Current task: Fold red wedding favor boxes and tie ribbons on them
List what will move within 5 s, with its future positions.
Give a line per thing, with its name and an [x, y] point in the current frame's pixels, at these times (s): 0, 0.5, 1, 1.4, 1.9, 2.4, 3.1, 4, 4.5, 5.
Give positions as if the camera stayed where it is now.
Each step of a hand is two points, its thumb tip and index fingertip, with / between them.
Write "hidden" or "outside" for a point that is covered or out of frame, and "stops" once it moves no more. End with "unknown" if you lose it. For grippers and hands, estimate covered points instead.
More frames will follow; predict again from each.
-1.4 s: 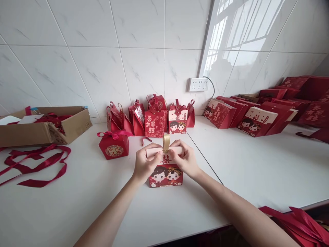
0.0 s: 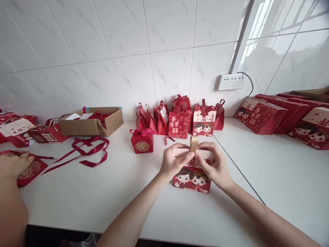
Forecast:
red favor box with cartoon couple and gold ribbon loop: [192, 171] [192, 171] [191, 169] [192, 169] [193, 170] [193, 171] [192, 169] [202, 144] [203, 148] [203, 149]
left hand: [194, 152]/[192, 150] [192, 152]/[191, 152] [191, 151]/[191, 154] [191, 151]/[192, 155] [192, 152]/[189, 154] [194, 154]/[189, 155] [190, 151]/[188, 154] [199, 159]/[192, 142] [192, 163]/[187, 135] [191, 161]/[185, 139]
right hand: [195, 153]/[197, 148] [195, 153]/[198, 146] [195, 151]/[198, 146] [196, 151]/[199, 147] [196, 151]/[198, 148] [196, 152]/[199, 150] [195, 151]/[197, 152] [219, 132]/[217, 133] [212, 137]/[204, 135] [217, 133]/[206, 136]

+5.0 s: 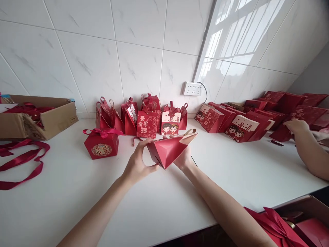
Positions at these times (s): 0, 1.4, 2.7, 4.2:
red favor box with cartoon couple and gold ribbon loop: [169, 150] [163, 139] [158, 134] [155, 133]
left hand: [157, 162]/[152, 141] [158, 159]/[149, 135] [147, 143]/[148, 140] [138, 143]/[142, 138]
right hand: [180, 134]/[171, 137] [168, 141]/[167, 141] [171, 140]/[169, 140] [167, 143]/[166, 146]

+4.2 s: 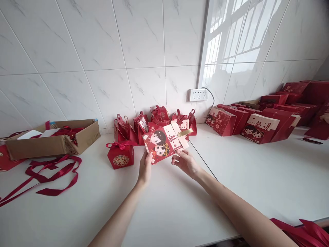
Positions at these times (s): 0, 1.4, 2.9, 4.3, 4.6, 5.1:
red favor box with cartoon couple and gold ribbon loop: [165, 141] [171, 172] [172, 177] stops
left hand: [151, 151]/[154, 147] [160, 156]/[160, 151] [169, 161]/[167, 161] stops
right hand: [176, 150]/[176, 153] [175, 156]/[177, 151] [174, 161]/[174, 161] stops

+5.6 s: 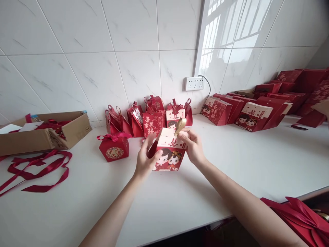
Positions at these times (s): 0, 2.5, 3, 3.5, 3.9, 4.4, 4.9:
red favor box with cartoon couple and gold ribbon loop: [169, 150] [183, 147] [180, 146] [168, 145] [168, 139] [164, 135] [168, 139]
left hand: [162, 149]/[155, 135] [172, 162]/[163, 143] [172, 162]/[160, 141] [166, 159]/[151, 134] [163, 153]/[163, 146] [159, 143]/[159, 138] [169, 152]/[169, 143]
right hand: [179, 134]/[180, 135] [189, 131]/[183, 131] [189, 130]/[181, 131] [178, 134]/[172, 130] [181, 129]/[177, 133] [175, 135]/[173, 135] [178, 133]/[175, 131]

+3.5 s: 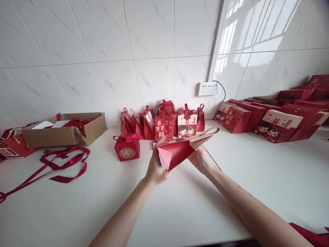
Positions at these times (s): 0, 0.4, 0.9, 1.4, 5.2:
red favor box with cartoon couple and gold ribbon loop: [180, 150] [179, 144] [176, 140] [180, 144] [170, 142]
left hand: [177, 164]/[164, 138] [174, 158]/[174, 150] [171, 147]/[170, 142] [180, 158]/[180, 148] [169, 154]/[168, 151]
right hand: [190, 140]/[184, 136] [194, 135]/[189, 139] [188, 140]/[185, 140] [191, 139]/[187, 136] [186, 183]/[175, 183]

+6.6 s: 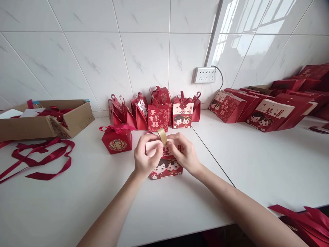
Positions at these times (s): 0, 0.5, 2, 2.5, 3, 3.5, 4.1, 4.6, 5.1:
left hand: [161, 143]/[159, 139] [163, 142]/[162, 134] [164, 144]/[168, 137] [163, 144]/[167, 137] [163, 145]/[169, 138] [164, 145]/[168, 138] [164, 145]/[169, 138] [165, 144]/[165, 134] [160, 142]/[157, 127]
right hand: [169, 141]/[165, 141] [171, 142]/[168, 142] [172, 145]/[170, 144] [171, 144]/[171, 146] [171, 144]/[171, 146] [171, 144]/[171, 147] [170, 144]/[172, 147] [170, 144]/[170, 146] [173, 141]/[171, 140]

